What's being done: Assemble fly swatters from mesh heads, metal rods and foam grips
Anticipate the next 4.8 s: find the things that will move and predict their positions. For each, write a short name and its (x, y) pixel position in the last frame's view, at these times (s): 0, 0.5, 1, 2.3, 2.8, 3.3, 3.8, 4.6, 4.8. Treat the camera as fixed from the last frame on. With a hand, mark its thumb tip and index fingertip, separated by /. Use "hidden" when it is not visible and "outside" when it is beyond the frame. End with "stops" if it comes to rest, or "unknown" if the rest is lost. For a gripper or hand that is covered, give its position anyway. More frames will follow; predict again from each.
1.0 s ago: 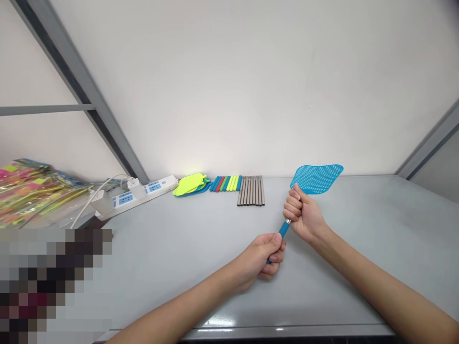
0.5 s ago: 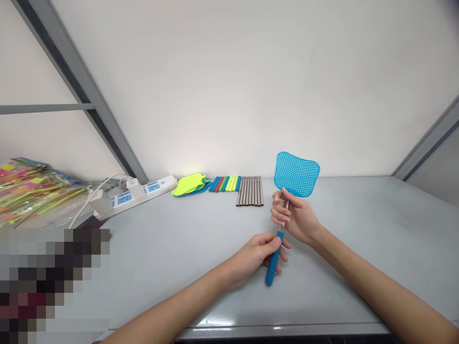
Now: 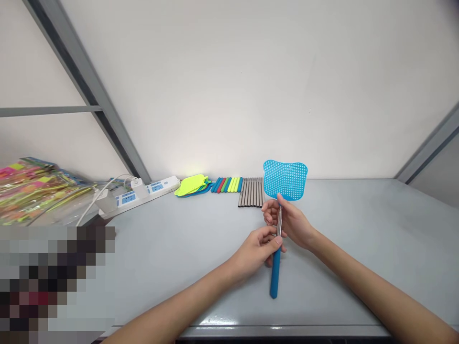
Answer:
blue telescopic fly swatter: (279, 222) (278, 223) (277, 225) (271, 245) (278, 252) (276, 248) (268, 216) (268, 209) (268, 211)
left hand: (284, 237)/(289, 239) (284, 236)/(284, 246) (284, 238)/(284, 245) (273, 224)/(278, 233) (277, 230)/(274, 234) (270, 223)/(270, 226) (250, 205)/(254, 208) (253, 206)/(255, 209) (253, 208)/(256, 214)
right hand: (279, 195)/(265, 210) (285, 191)/(266, 200) (291, 187)/(293, 174) (276, 198)/(272, 194) (273, 202)/(264, 201) (277, 196)/(267, 201) (260, 221)/(250, 207) (269, 205)/(259, 192) (268, 208)/(258, 198)

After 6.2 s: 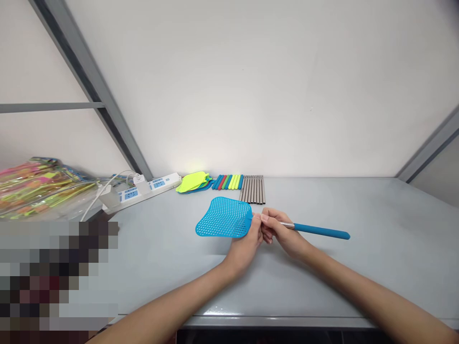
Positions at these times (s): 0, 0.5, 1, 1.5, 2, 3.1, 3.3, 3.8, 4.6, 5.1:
blue telescopic fly swatter: (271, 221) (273, 220) (271, 214) (271, 220) (269, 221) (270, 218) (270, 218) (269, 214) (268, 211) (264, 220)
left hand: (261, 213)/(262, 233) (258, 213)/(257, 233) (259, 210)/(253, 230) (262, 218)/(260, 227) (263, 219)/(261, 230) (265, 215)/(260, 231) (263, 209)/(259, 232) (259, 204)/(254, 225) (255, 200)/(250, 219) (263, 214)/(261, 232)
right hand: (262, 216)/(269, 229) (262, 215)/(271, 226) (268, 210)/(279, 225) (266, 218)/(281, 231) (263, 217)/(276, 231) (262, 215)/(278, 229) (264, 213)/(276, 227) (266, 209)/(275, 226) (269, 207)/(278, 222) (265, 215)/(269, 234)

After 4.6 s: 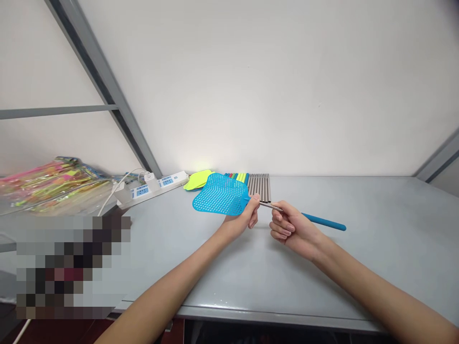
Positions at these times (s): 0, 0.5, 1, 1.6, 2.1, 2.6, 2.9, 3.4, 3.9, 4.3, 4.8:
blue telescopic fly swatter: (273, 207) (269, 217) (270, 219) (267, 219) (263, 217) (266, 219) (267, 218) (271, 217) (273, 215) (273, 213) (270, 207)
left hand: (259, 196)/(254, 215) (267, 211)/(265, 228) (270, 215)/(266, 232) (269, 211)/(270, 234) (264, 212)/(270, 230) (264, 214)/(266, 228) (266, 214)/(269, 229) (267, 213)/(260, 225) (266, 210)/(258, 222) (265, 208)/(257, 219) (255, 202)/(245, 212)
right hand: (274, 204)/(282, 218) (269, 212)/(273, 230) (269, 213)/(271, 235) (268, 211)/(275, 236) (267, 210)/(275, 232) (268, 212)/(273, 229) (269, 215)/(275, 231) (273, 214)/(279, 230) (276, 213)/(281, 226) (278, 210)/(283, 223) (284, 205)/(291, 219)

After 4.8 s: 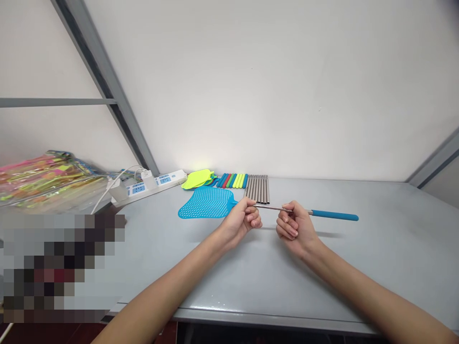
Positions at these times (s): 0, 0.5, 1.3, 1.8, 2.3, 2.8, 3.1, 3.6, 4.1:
blue telescopic fly swatter: (270, 208) (267, 211) (257, 218) stops
left hand: (255, 203)/(245, 213) (257, 203)/(250, 218) (267, 211)/(266, 235) (267, 211)/(266, 235) (264, 208)/(265, 237) (261, 205)/(265, 236) (265, 209)/(262, 231) (263, 206)/(262, 227) (266, 206)/(265, 225)
right hand: (284, 206)/(291, 221) (282, 210)/(287, 224) (270, 211)/(271, 236) (270, 210)/(272, 236) (270, 213)/(275, 235) (270, 214)/(276, 234) (271, 213)/(280, 232) (272, 213)/(284, 231) (275, 214)/(287, 230)

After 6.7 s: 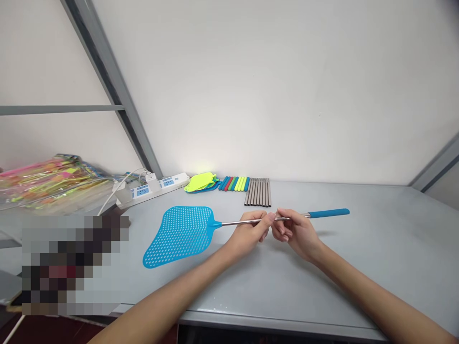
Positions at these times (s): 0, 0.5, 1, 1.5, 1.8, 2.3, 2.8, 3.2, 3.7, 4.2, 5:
left hand: (275, 214)/(269, 236) (274, 215)/(268, 235) (273, 213)/(269, 236) (271, 213)/(265, 236) (271, 213)/(265, 237) (275, 218)/(272, 238) (273, 224)/(270, 237) (276, 224)/(272, 238) (278, 226)/(275, 245) (278, 223)/(277, 246) (274, 216)/(268, 231)
right hand: (279, 210)/(286, 232) (279, 210)/(285, 232) (278, 209)/(282, 232) (276, 212)/(279, 238) (274, 213)/(276, 240) (275, 213)/(277, 243) (275, 213)/(279, 242) (275, 213)/(279, 243) (274, 215)/(275, 250) (274, 215)/(275, 250) (280, 211)/(292, 235)

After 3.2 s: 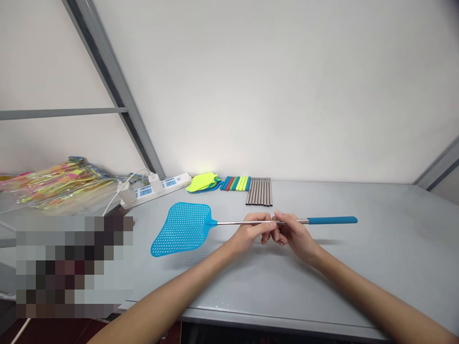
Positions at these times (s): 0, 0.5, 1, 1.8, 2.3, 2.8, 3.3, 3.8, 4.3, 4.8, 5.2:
blue telescopic fly swatter: (257, 222) (257, 223) (255, 224) (256, 218) (257, 214) (260, 210) (261, 208) (264, 207) (267, 204) (258, 214) (245, 221)
left hand: (277, 223)/(273, 237) (279, 225)/(276, 244) (279, 222)/(277, 245) (275, 215)/(269, 230) (272, 212)/(265, 225) (270, 207)/(260, 222) (268, 205)/(254, 218) (264, 203)/(249, 216) (259, 199)/(244, 212) (269, 209)/(262, 228) (274, 214)/(275, 239)
right hand: (276, 212)/(279, 242) (275, 214)/(276, 248) (274, 214)/(275, 248) (281, 210)/(293, 234) (282, 206)/(297, 229) (282, 204)/(296, 225) (283, 202)/(298, 224) (287, 201)/(303, 222) (291, 200)/(306, 220) (279, 209)/(286, 233) (278, 210)/(277, 242)

